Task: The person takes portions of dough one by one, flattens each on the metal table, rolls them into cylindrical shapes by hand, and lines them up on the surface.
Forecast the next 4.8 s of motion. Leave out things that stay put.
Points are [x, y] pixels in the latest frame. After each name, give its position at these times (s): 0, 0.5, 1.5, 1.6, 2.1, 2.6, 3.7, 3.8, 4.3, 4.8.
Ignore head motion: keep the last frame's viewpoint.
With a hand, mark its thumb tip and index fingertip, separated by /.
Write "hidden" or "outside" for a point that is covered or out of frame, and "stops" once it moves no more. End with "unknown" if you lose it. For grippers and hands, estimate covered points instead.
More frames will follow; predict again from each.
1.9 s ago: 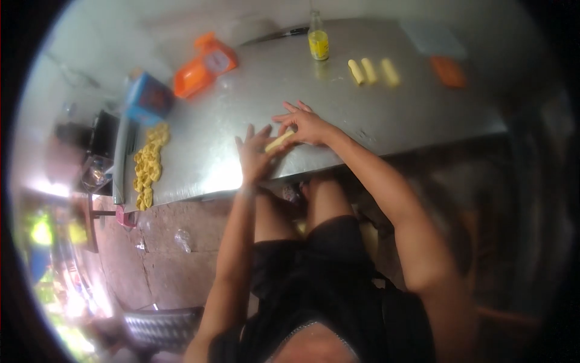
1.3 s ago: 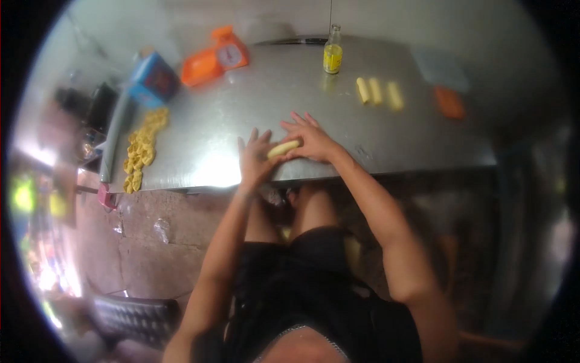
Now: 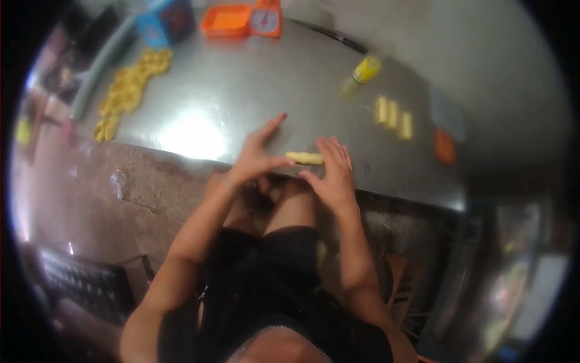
yellow dough piece: [304, 158] [296, 117] [301, 157] [314, 154] [423, 130] [415, 129] stops
yellow dough piece: [131, 100] [131, 100] [131, 100] [131, 100] [131, 100] [131, 100] [136, 102] [136, 103] [205, 103] [287, 136]
left hand: [291, 158]/[285, 119] [235, 119]/[260, 103] [257, 125]/[273, 116] [258, 125]/[272, 120] [262, 126]/[278, 120] [263, 125]/[276, 123] [129, 96]/[127, 98] [133, 99]/[129, 102] [204, 115]/[210, 94] [280, 133]/[277, 117]
right hand: [303, 172]/[317, 143] [278, 87]/[303, 72] [308, 165]/[307, 150] [320, 162]/[321, 149] [420, 127]/[424, 126] [423, 130]/[424, 128] [378, 174]/[380, 177] [377, 174]/[379, 177] [354, 167]/[357, 168] [302, 156]/[308, 147]

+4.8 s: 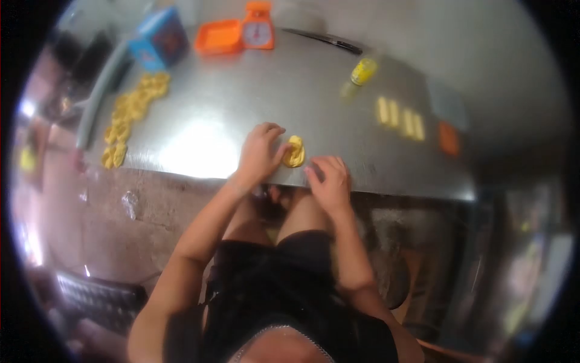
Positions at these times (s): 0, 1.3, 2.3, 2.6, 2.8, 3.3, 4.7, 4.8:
left hand: [285, 149]/[280, 134] [297, 169]/[297, 138] [283, 173]/[290, 155] [295, 189]/[292, 153] [295, 195]/[292, 161] [292, 208]/[287, 174] [292, 155]/[291, 136] [292, 158]/[292, 139]
right hand: [309, 170]/[314, 161] [295, 166]/[299, 141] [306, 171]/[300, 155] [297, 177]/[298, 157] [293, 186]/[297, 166] [289, 195]/[299, 170] [291, 156]/[297, 139] [292, 160]/[297, 143]

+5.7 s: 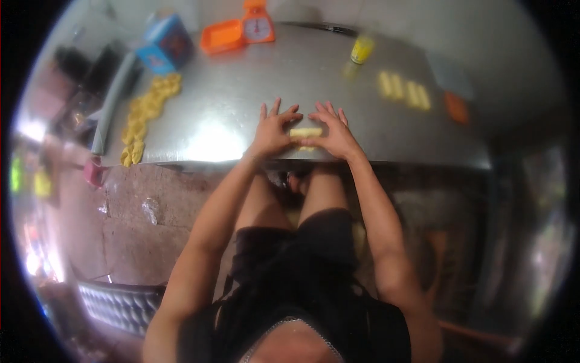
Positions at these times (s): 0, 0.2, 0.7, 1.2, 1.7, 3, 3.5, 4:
yellow dough piece: [305, 134] [306, 134] [306, 132] [307, 132] [307, 135] [308, 144] [309, 149] [311, 134]
left hand: [306, 144]/[300, 116] [306, 145]/[301, 111] [304, 150]/[304, 118] [306, 139]/[302, 125] [304, 143]/[302, 126] [303, 152]/[304, 136] [306, 159]/[304, 139] [306, 151]/[305, 118]
right hand: [304, 142]/[309, 116] [305, 146]/[312, 113] [305, 147]/[308, 118] [305, 136]/[308, 122] [307, 143]/[308, 128] [307, 153]/[311, 139] [309, 158]/[311, 142] [324, 146]/[321, 130]

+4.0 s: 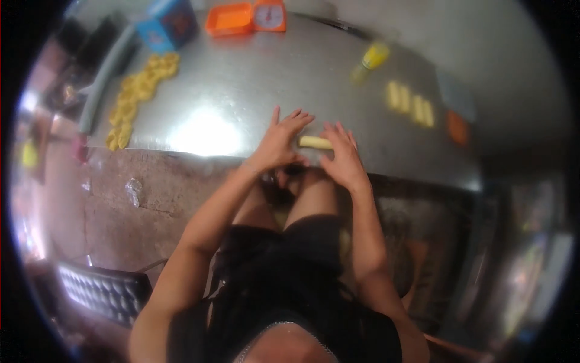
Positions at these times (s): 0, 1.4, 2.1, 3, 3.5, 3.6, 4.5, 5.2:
yellow dough piece: [315, 142] [315, 134] [424, 125] [436, 120] stops
yellow dough piece: [112, 140] [112, 140] [112, 140] [112, 140] [112, 140] [112, 140] [221, 110] [312, 120]
left hand: [306, 157]/[310, 122] [300, 139]/[301, 119] [291, 129]/[292, 116] [214, 114]/[209, 103] [104, 143]/[101, 143] [103, 143]/[100, 142] [225, 125]/[225, 101] [305, 139]/[311, 119]
right hand: [325, 155]/[325, 137] [324, 151]/[330, 126] [428, 116]/[427, 111] [441, 131]/[443, 126] [414, 170]/[417, 171] [412, 165]/[416, 166] [384, 156]/[387, 152] [315, 138]/[318, 119]

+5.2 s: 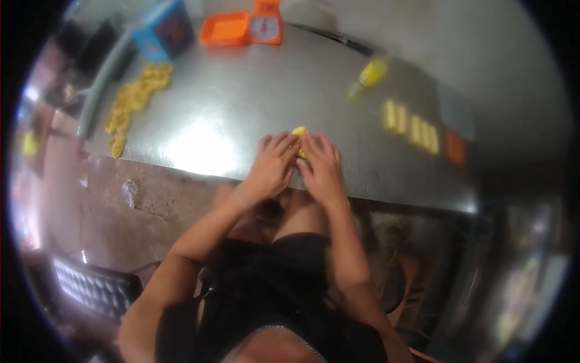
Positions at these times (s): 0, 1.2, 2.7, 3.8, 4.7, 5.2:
yellow dough piece: [300, 142] [301, 145] [302, 140] [300, 145] [302, 153] [303, 153]
left hand: [291, 161]/[299, 140] [294, 185]/[297, 153] [306, 194]/[305, 153] [303, 193]/[301, 162] [301, 145]/[297, 131] [302, 146]/[295, 128]
right hand: [301, 160]/[306, 140] [296, 180]/[307, 152] [296, 192]/[307, 160] [307, 185]/[309, 161] [302, 141]/[301, 126] [303, 146]/[302, 133]

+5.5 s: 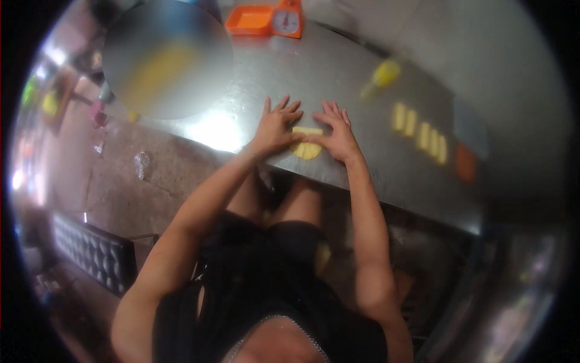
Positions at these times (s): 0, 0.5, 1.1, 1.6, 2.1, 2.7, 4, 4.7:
yellow dough piece: [307, 141] [308, 144] [309, 143] [308, 144] [307, 143] [308, 145] [309, 159] [316, 158]
left hand: [307, 140]/[305, 123] [304, 149]/[305, 133] [303, 156]/[305, 110] [300, 168]/[306, 113] [303, 159]/[305, 129] [306, 150]/[306, 131] [304, 170]/[306, 152] [300, 166]/[308, 148]
right hand: [306, 139]/[309, 122] [308, 148]/[310, 128] [309, 157]/[318, 117] [304, 162]/[317, 117] [307, 155]/[315, 124] [309, 149]/[312, 133] [306, 170]/[309, 152] [312, 169]/[318, 155]

